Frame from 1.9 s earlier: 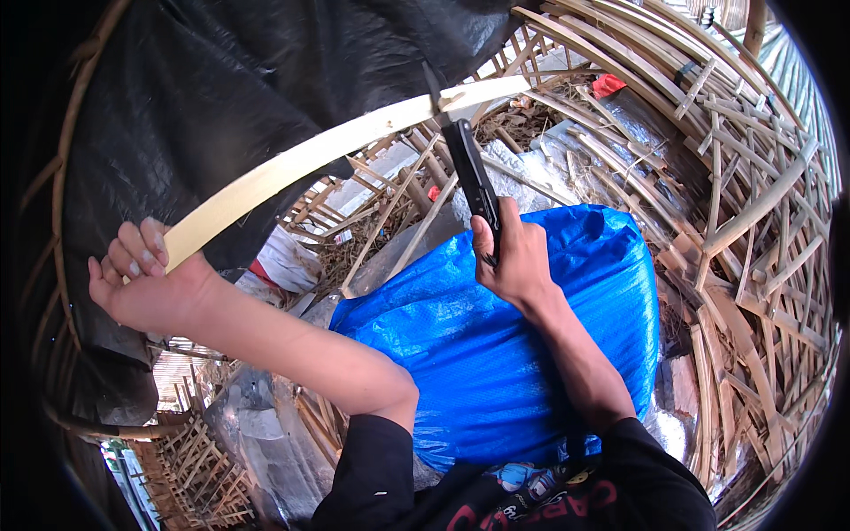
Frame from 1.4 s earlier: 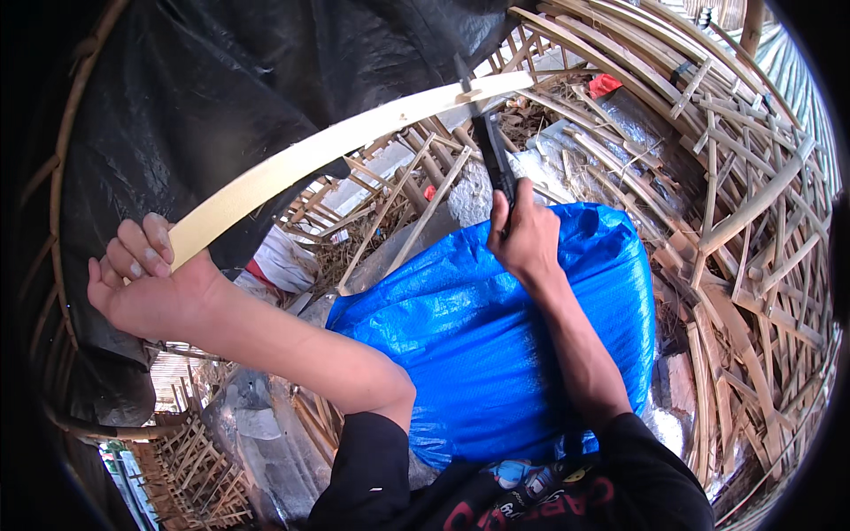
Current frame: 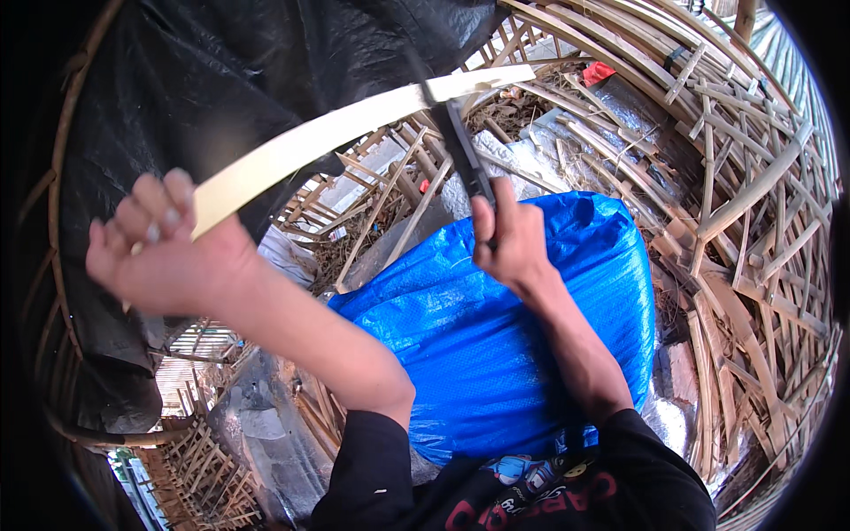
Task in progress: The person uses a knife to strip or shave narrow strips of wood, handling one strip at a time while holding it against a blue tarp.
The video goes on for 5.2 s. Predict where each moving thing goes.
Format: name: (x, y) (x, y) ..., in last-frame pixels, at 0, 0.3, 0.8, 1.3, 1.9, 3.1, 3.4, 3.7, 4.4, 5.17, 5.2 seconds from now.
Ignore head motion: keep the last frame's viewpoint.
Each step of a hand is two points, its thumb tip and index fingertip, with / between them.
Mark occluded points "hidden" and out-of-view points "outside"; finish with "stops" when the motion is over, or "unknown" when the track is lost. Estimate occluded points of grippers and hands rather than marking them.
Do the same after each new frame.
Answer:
pale flat bamboo strip: (348, 123) (328, 148) (333, 131) (251, 170) (385, 108) (333, 131) (326, 131) (343, 133) (369, 112) (361, 120) (343, 123)
black folding knife: (454, 139) (501, 125) (431, 157) (543, 128) (472, 137) (443, 163) (467, 153) (408, 199) (424, 189) (448, 173) (462, 159)
left hand: (98, 221)/(139, 261) (80, 323)/(112, 349) (87, 240)/(126, 282) (99, 359)/(123, 363) (155, 222)/(171, 246) (116, 262)/(150, 286) (134, 193)/(182, 210) (158, 196)/(195, 159) (172, 172)/(202, 112) (124, 218)/(192, 227) (115, 228)/(184, 236)
right hand: (468, 203)/(487, 198) (502, 172)/(520, 178) (450, 213)/(473, 206) (547, 148)/(539, 170) (484, 199)/(506, 182) (452, 239)/(468, 228) (466, 221)/(476, 222) (428, 272)/(438, 252) (443, 258)/(454, 243) (452, 237)/(466, 228) (463, 223)/(476, 223)

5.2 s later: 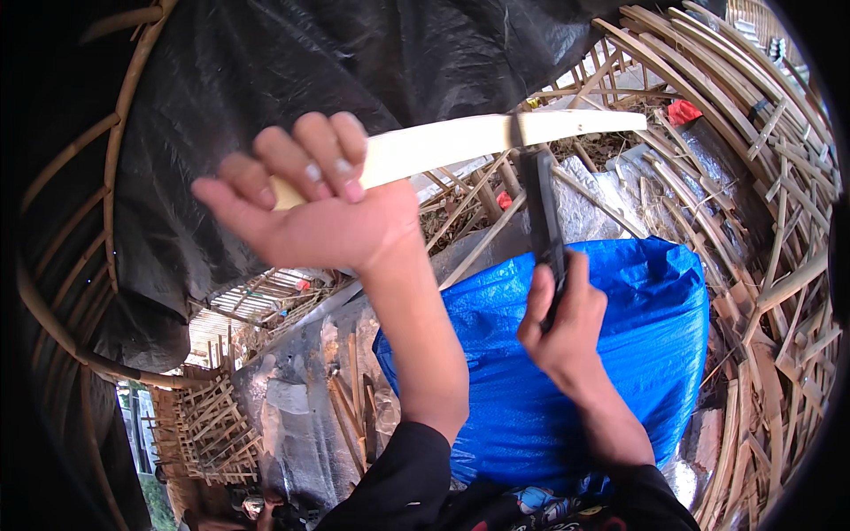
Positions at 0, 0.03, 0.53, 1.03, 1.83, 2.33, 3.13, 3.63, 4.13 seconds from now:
pale flat bamboo strip: (475, 135) (456, 135) (453, 168) (453, 177) (434, 171) (441, 174) (424, 158) (579, 178) (654, 224)
black folding knife: (541, 202) (556, 189) (511, 212) (520, 211) (516, 209) (540, 222) (568, 219) (716, 203) (767, 239)
left hand: (184, 191)/(267, 217) (173, 201)/(255, 226) (135, 244)/(247, 255) (164, 189)/(266, 222) (208, 107)/(260, 161) (234, 139)/(243, 176) (219, 160)/(253, 170) (301, 118)/(315, 151) (384, 103)/(383, 127)
right hand: (534, 269)/(549, 262) (547, 256)/(559, 258) (525, 295)/(538, 279) (539, 257)/(546, 278) (535, 256)/(548, 282) (546, 253)/(553, 272) (583, 231)/(570, 264) (718, 229)/(699, 213) (767, 271)/(751, 251)

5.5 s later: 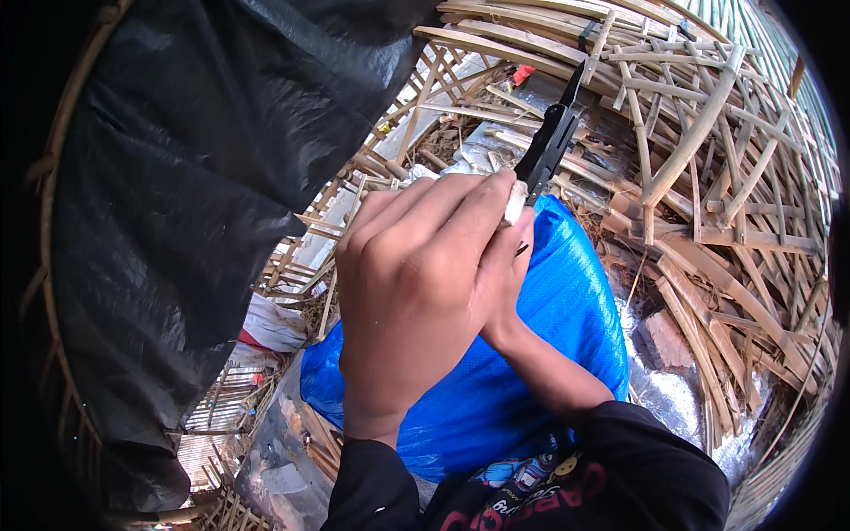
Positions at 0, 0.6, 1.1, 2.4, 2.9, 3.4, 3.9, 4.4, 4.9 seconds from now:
pale flat bamboo strip: (514, 203) (229, 237) (266, 192) (281, 205) (286, 206) (294, 210) (290, 224) (274, 227) (286, 209)
black folding knife: (551, 137) (481, 150) (371, 221) (358, 242) (367, 251) (380, 248) (389, 256) (371, 267) (360, 256)
left hand: (511, 226)/(504, 183) (141, 245)/(143, 225) (207, 167)/(209, 156) (211, 194)/(212, 176) (244, 189)/(228, 168) (250, 190)/(231, 171) (241, 203)/(219, 184) (219, 208)/(207, 187) (250, 185)/(232, 156)
right hand: (502, 200)/(487, 188) (497, 185)/(460, 202) (395, 278)/(388, 290) (420, 261)/(380, 307) (422, 271)/(391, 300) (420, 263)/(400, 278) (422, 264)/(399, 279) (409, 261)/(360, 287) (410, 269)/(344, 286)

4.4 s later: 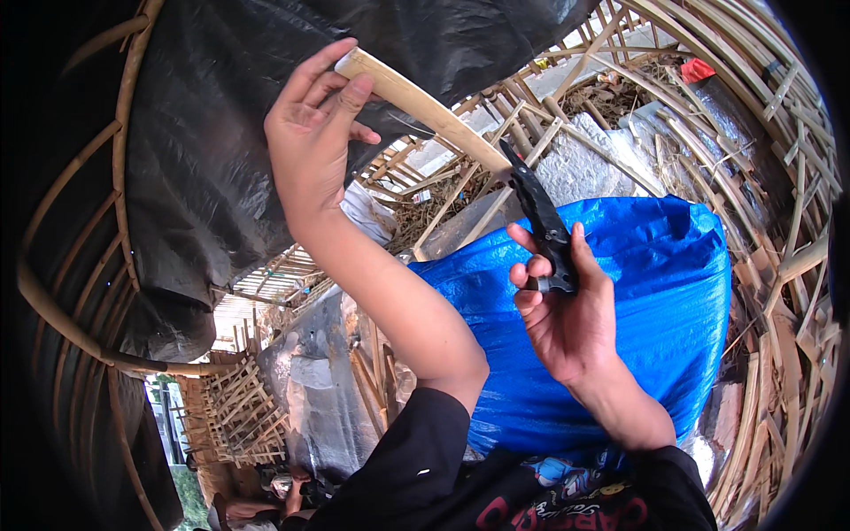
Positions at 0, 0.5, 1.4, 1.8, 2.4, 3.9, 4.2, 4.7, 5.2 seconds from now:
pale flat bamboo strip: (441, 121) (479, 104) (481, 103) (479, 102) (480, 107) (472, 105) (482, 106) (503, 114) (493, 114)
black folding knife: (539, 212) (548, 199) (550, 207) (547, 203) (545, 196) (536, 204) (545, 207) (576, 182) (559, 184)
left hand: (372, 74)/(357, 46) (439, 54)/(415, 13) (434, 53)/(406, 14) (438, 52)/(413, 10) (433, 51)/(410, 11) (417, 40)/(396, 12) (429, 36)/(407, 9) (454, 38)/outside (439, 33)/outside
right hand: (584, 224)/(519, 230) (599, 240)/(515, 227) (594, 244)/(522, 231) (593, 243)/(520, 233) (590, 242)/(534, 229) (577, 250)/(528, 243) (584, 252)/(538, 242) (613, 227)/(583, 214) (614, 224)/(537, 249)

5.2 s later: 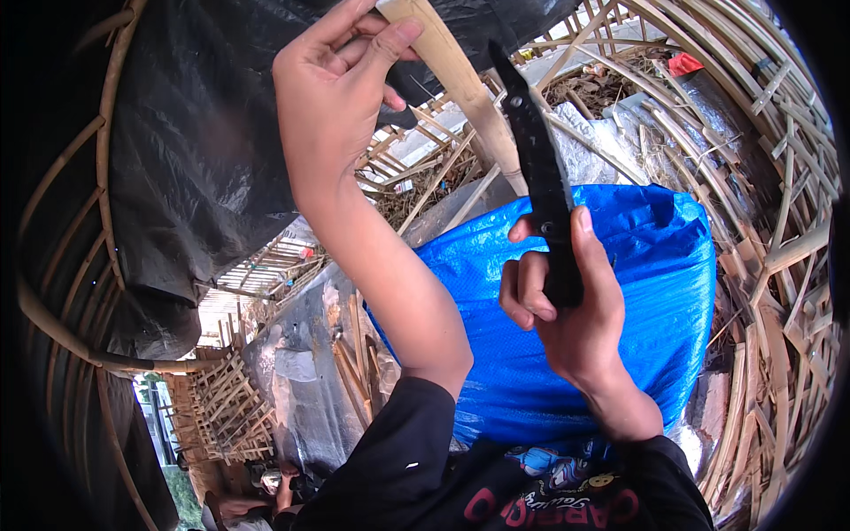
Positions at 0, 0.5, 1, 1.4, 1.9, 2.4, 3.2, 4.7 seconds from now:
pale flat bamboo strip: (471, 97) (460, 100) (461, 105) (445, 82) (437, 78) (449, 77) (457, 79) (449, 74)
black folding knife: (538, 166) (546, 199) (552, 155) (529, 183) (521, 197) (526, 207) (535, 205) (523, 197)
left hand: (417, 16)/outside (398, 29)/outside (406, 22)/outside (401, 30)/outside (397, 35)/outside (406, 33)/outside (417, 26)/outside (418, 32)/outside
right hand: (594, 207)/(516, 232) (553, 214)/(575, 249) (635, 182)/(552, 212) (580, 206)/(510, 207) (567, 236)/(479, 229) (570, 250)/(472, 241) (574, 243)/(487, 227) (563, 242)/(492, 228)

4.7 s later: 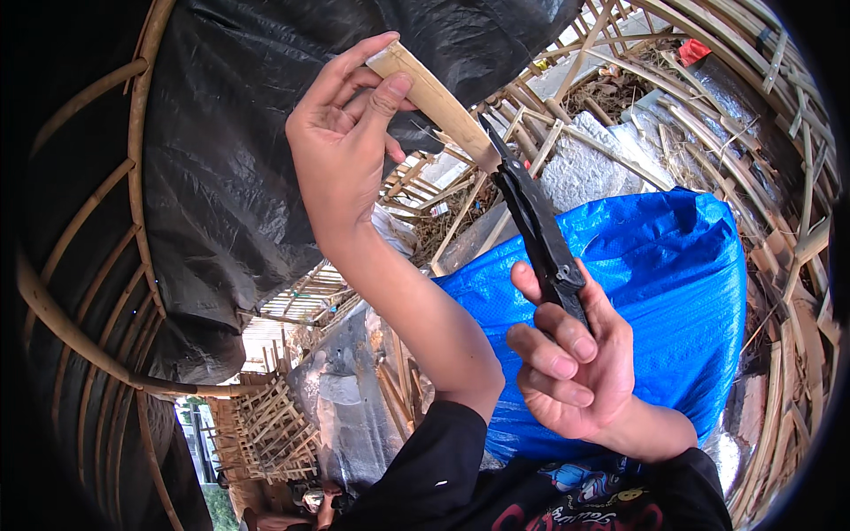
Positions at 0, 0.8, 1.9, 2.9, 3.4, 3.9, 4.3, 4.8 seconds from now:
pale flat bamboo strip: (449, 114) (456, 112) (466, 110) (448, 133) (458, 126) (461, 145) (453, 138) (459, 146)
black folding knife: (534, 226) (539, 221) (535, 235) (582, 243) (578, 174) (580, 130) (591, 131) (604, 132)
left hand: (412, 77)/(390, 39) (426, 75)/(403, 34) (428, 67)/(406, 27) (407, 61)/(376, 52) (435, 42)/(400, 28) (373, 15)/(405, 54) (342, 19)/(407, 61) (352, 12)/(425, 71)
right hand: (578, 265)/(505, 261) (576, 261)/(505, 253) (579, 273)/(490, 271) (618, 281)/(628, 256) (643, 195)/(617, 154) (669, 115)/(611, 90) (668, 115)/(619, 94) (678, 107)/(635, 80)

